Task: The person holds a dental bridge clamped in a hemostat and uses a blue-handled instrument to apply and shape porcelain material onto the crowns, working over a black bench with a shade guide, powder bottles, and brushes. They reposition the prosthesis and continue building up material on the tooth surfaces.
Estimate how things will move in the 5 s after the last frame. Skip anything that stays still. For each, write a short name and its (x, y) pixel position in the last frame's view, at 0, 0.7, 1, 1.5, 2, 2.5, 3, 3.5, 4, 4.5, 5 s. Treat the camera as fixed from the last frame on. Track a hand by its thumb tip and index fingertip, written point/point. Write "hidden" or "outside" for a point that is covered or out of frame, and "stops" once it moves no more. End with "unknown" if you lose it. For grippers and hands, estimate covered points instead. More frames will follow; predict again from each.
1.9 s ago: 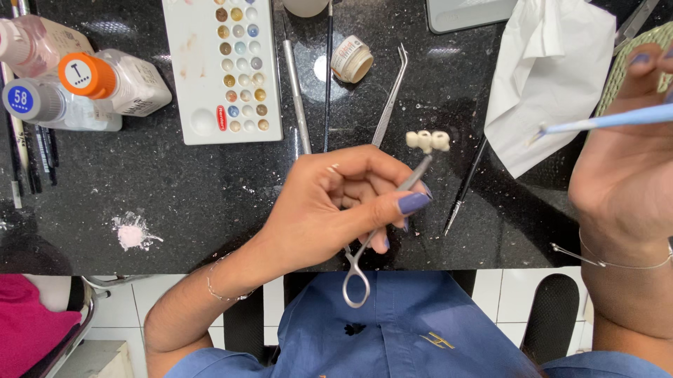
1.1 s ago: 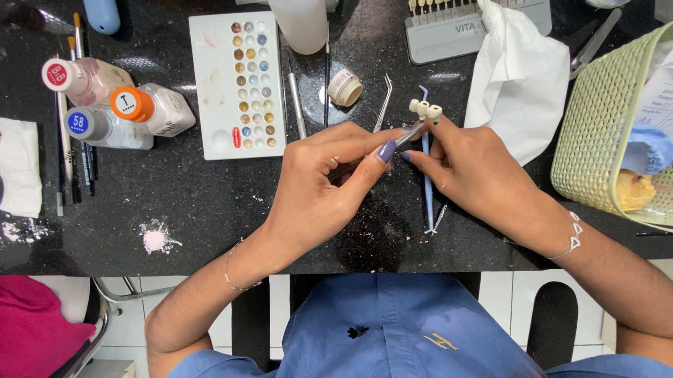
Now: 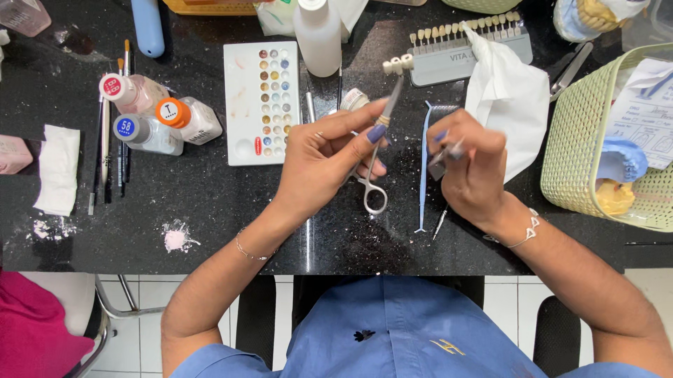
steel hemostat clamp: (379, 142) (417, 184) (418, 184) (416, 189) (410, 190) (411, 189) (411, 189) (353, 154) (371, 153) (372, 148) (370, 146)
white three-tooth dental bridge: (397, 64) (435, 141) (428, 145) (426, 150) (419, 130) (420, 130) (421, 138) (325, 71) (363, 69) (369, 67) (374, 79)
blue double-ended dental instrument: (424, 168) (424, 168) (424, 168) (424, 168) (424, 168) (424, 168) (424, 168) (424, 168) (424, 168) (428, 184) (483, 102)
curved steel tweezers: (442, 160) (426, 189) (424, 199) (426, 201) (415, 181) (414, 186) (416, 201) (372, 199) (367, 206) (378, 194) (378, 194)
left hand: (374, 138)/(383, 103) (409, 189)/(427, 155) (409, 190)/(427, 155) (407, 194)/(425, 159) (405, 192)/(417, 150) (408, 192)/(421, 150) (409, 196)/(425, 156) (348, 151)/(354, 109) (367, 148)/(376, 107) (368, 143)/(379, 111) (371, 147)/(378, 121)
right hand: (446, 142)/(454, 128) (454, 128)/(479, 118) (456, 127)/(479, 125) (458, 127)/(480, 129) (454, 120)/(481, 119) (451, 122)/(483, 121) (454, 131)/(486, 132) (386, 191)/(374, 177) (390, 199)/(371, 192) (435, 171)/(422, 158) (462, 151)/(471, 125)

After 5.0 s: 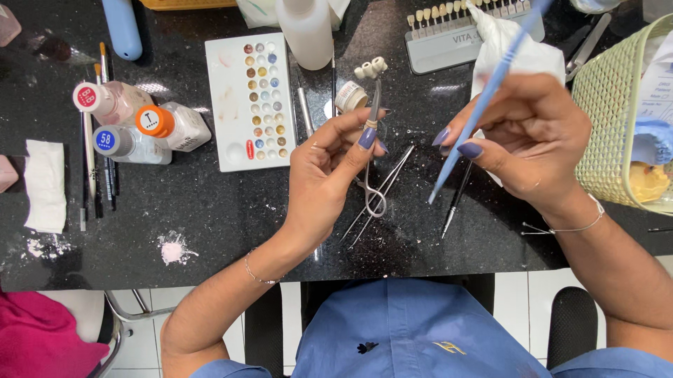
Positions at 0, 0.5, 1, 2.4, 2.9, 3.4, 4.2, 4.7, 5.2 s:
steel hemostat clamp: (370, 142) (384, 157) (398, 192) (404, 199) stops
white three-tooth dental bridge: (370, 68) (385, 79) (418, 112) (432, 122) stops
blue double-ended dental instrument: (491, 89) (541, 137) (564, 136) (566, 116) (552, 156) (549, 176) (552, 175) (555, 170) (560, 174)
left hand: (371, 143)/(377, 114) (383, 155)/(397, 123) (400, 183)/(413, 152) (405, 194)/(418, 162) stops
right hand: (469, 143)/(478, 115) (536, 161)/(525, 142) (565, 159)/(560, 132) (569, 126)/(553, 114) (548, 173)/(549, 153) (520, 189)/(530, 166) (528, 194)/(537, 167) (540, 196)/(547, 167) (550, 204)/(547, 178)

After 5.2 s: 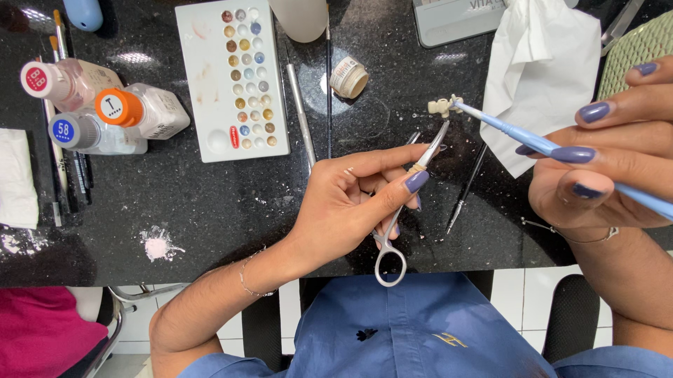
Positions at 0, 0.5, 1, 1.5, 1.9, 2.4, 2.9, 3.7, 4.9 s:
blue double-ended dental instrument: (584, 166) (572, 170) (569, 169) (567, 170) (568, 180) (565, 182) (560, 190) (555, 200) (522, 224)
right hand: (569, 199)/(566, 168) (541, 191)/(558, 158) (529, 180)/(555, 155) (529, 182)/(554, 157) (527, 195)/(556, 163) (528, 193)/(557, 170) (519, 197)/(551, 178) (551, 213)/(549, 198) (512, 229)/(498, 212)

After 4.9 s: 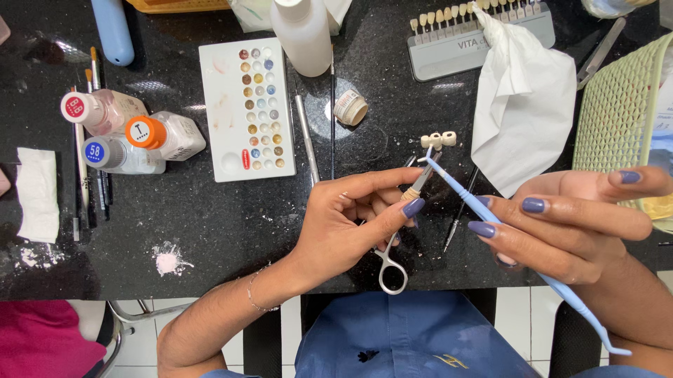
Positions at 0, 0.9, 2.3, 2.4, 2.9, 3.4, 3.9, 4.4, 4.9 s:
blue double-ended dental instrument: (517, 244) (566, 210) (554, 216) (554, 218) (562, 215) (560, 218) (564, 220) (574, 220) (590, 168)
right hand: (507, 248)/(494, 231) (539, 223)/(549, 194) (527, 218)/(548, 206) (519, 210)/(541, 206) (549, 237)/(560, 211) (544, 228)/(560, 206) (550, 243)/(555, 213) (573, 241)/(563, 219) (611, 210)/(591, 173)

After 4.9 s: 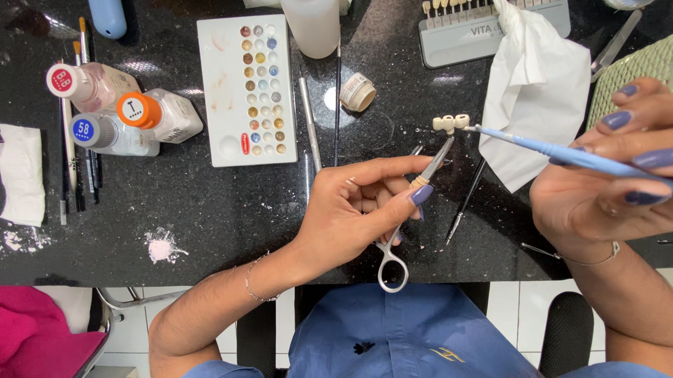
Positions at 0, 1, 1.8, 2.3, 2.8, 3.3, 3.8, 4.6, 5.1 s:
steel hemostat clamp: (411, 200) (349, 148) (352, 151) (374, 160) (399, 217) (379, 217) (381, 215) stops
white three-tooth dental bridge: (450, 123) (331, 49) (336, 55) (380, 66) (459, 176) (439, 184) (440, 179) stops
blue double-ended dental instrument: (599, 164) (480, 121) (463, 114) (564, 139) (585, 90) (507, 87) (494, 83) stops
left hand: (415, 198)/(429, 162) (350, 137)/(349, 99) (352, 144)/(353, 104) (375, 155)/(386, 125) (413, 217)/(431, 193) (388, 222)/(404, 202) (391, 218)/(405, 199) stops
right hand: (619, 206)/(599, 168) (467, 116)/(446, 118) (437, 114)/(435, 105) (550, 129)/(560, 121) (621, 82)/(581, 100) (512, 70)/(504, 74) (496, 72)/(488, 71) stops

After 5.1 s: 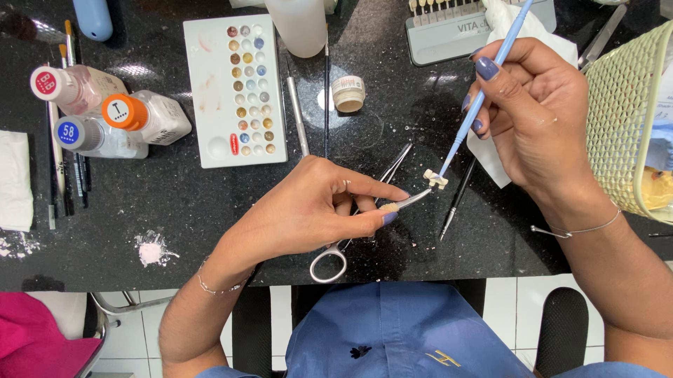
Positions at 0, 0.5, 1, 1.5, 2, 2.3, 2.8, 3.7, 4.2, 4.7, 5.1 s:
white three-tooth dental bridge: (435, 178) (435, 179) (434, 175) (430, 168) stops
left hand: (388, 218)/(402, 199) (388, 219)/(402, 200) (384, 213)/(398, 195) (381, 211)/(396, 189) stops
right hand: (489, 68)/(482, 69) (490, 66)/(484, 66) (518, 60)/(499, 39) (498, 61)/(481, 39) (497, 62)/(478, 43) (499, 63)/(481, 41) (500, 66)/(481, 43) (508, 56)/(493, 36) (507, 59)/(487, 41) (506, 58)/(488, 39) (516, 53)/(498, 34)

